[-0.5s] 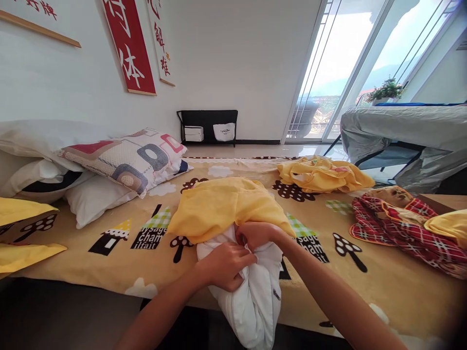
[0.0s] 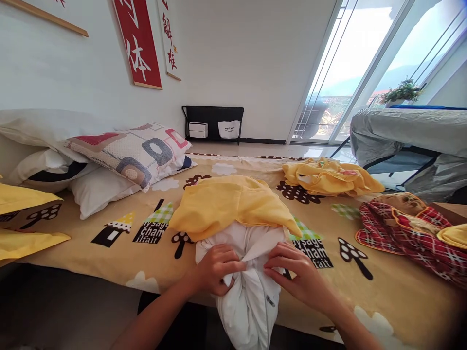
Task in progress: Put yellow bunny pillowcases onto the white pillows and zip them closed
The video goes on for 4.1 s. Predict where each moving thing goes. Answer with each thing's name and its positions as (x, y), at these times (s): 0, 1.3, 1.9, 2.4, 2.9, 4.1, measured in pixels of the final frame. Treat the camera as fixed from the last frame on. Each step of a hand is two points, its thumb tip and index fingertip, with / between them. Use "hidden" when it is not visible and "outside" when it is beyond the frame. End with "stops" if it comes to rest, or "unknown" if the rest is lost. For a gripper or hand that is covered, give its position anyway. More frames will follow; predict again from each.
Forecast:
yellow bunny pillowcase: (233, 203) (233, 203) (233, 203) (233, 203) (236, 195) (238, 193)
white pillow: (247, 270) (243, 266) (246, 251) (241, 243) (240, 241) (234, 234)
left hand: (232, 277)/(245, 273) (246, 264)/(244, 263) (239, 226)/(237, 223) (231, 227)/(234, 223) (220, 212)/(217, 209) (211, 203)/(208, 208)
right hand: (263, 265)/(264, 267) (253, 244)/(255, 246) (225, 296)/(266, 260) (245, 259)/(245, 248) (256, 256)/(257, 245) (249, 232)/(246, 228)

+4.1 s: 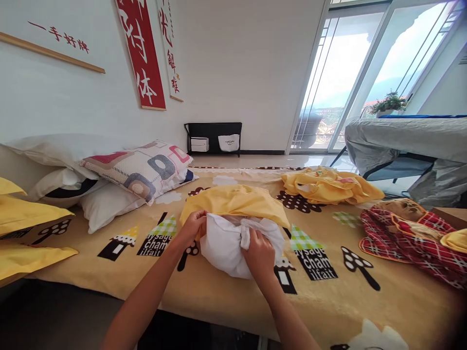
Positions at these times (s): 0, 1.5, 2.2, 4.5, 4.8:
yellow bunny pillowcase: (233, 202) (224, 205) (227, 210) (186, 203) (219, 239)
white pillow: (235, 244) (244, 238) (251, 248) (202, 263) (212, 197)
left hand: (212, 214)/(210, 219) (201, 249)/(206, 249) (211, 253)/(211, 258) unknown
right hand: (250, 242)/(246, 238) (229, 233)/(226, 233) (271, 256)/(269, 239) (239, 225)/(254, 209) (288, 172)/(291, 155)

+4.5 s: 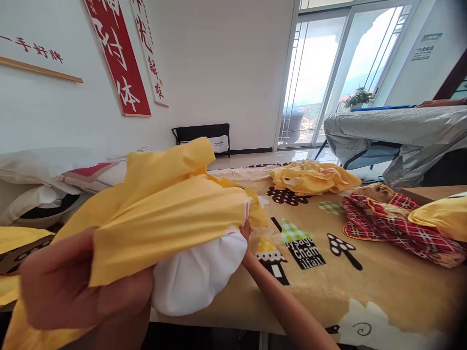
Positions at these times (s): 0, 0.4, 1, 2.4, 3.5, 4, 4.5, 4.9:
yellow bunny pillowcase: (175, 209) (208, 241) (247, 276) (239, 229) (236, 232) (234, 263) (238, 249) (227, 261)
white pillow: (196, 267) (198, 200) (222, 236) (211, 179) (201, 184) (209, 219) (209, 215) (217, 216)
right hand: (231, 225)/(243, 207) (269, 169)/(270, 152) (281, 225)/(267, 208) (306, 145)/(296, 135) unknown

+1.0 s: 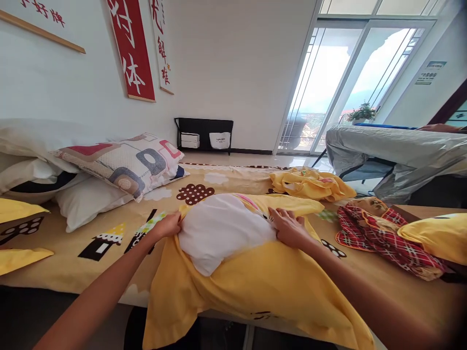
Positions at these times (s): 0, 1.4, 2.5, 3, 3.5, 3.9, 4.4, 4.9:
yellow bunny pillowcase: (244, 272) (244, 226) (237, 229) (232, 258) (239, 245) (226, 256) (231, 266) (235, 264)
white pillow: (223, 231) (221, 174) (206, 177) (211, 214) (212, 210) (219, 211) (227, 229) (229, 223)
left hand: (177, 227)/(180, 224) (162, 158)/(175, 156) (152, 184)/(157, 192) (177, 208)/(173, 221) (149, 190)/(148, 195) (206, 198)/(204, 184) (198, 227)/(199, 228) (177, 219)/(181, 217)
right hand: (282, 227)/(269, 209) (321, 150)/(310, 140) unknown

